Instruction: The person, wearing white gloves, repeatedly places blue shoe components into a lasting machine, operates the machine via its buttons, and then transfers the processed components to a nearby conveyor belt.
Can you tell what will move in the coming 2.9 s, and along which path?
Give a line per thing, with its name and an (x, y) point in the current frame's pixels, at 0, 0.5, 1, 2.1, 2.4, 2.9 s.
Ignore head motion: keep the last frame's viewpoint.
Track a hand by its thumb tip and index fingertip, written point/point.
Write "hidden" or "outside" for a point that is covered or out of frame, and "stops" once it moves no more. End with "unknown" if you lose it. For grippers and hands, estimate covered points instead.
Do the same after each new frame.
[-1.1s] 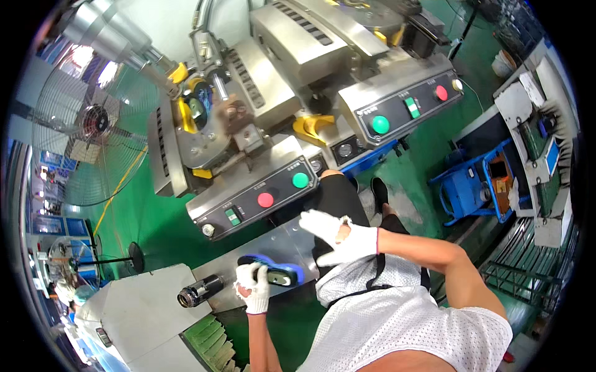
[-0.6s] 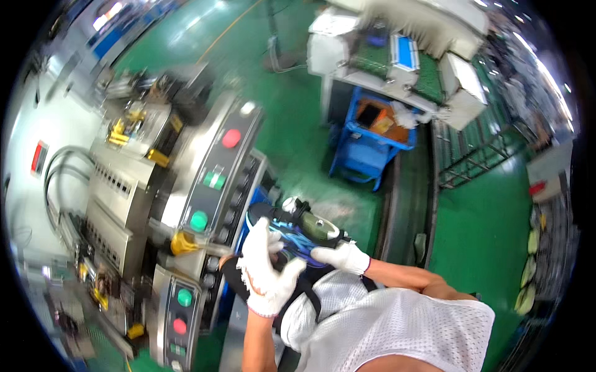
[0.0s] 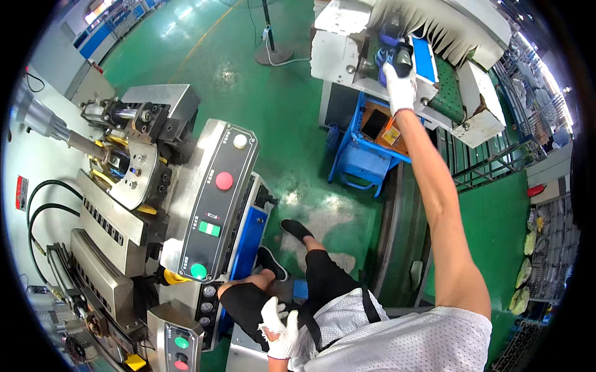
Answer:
left hand: (295, 313)/(273, 298) (293, 307)/(274, 297) (271, 371)/outside outside outside outside
right hand: (383, 61)/(403, 67) (387, 76)/(392, 71) (285, 229)/(278, 208) (308, 369)/(299, 368) (312, 367)/(301, 366) outside

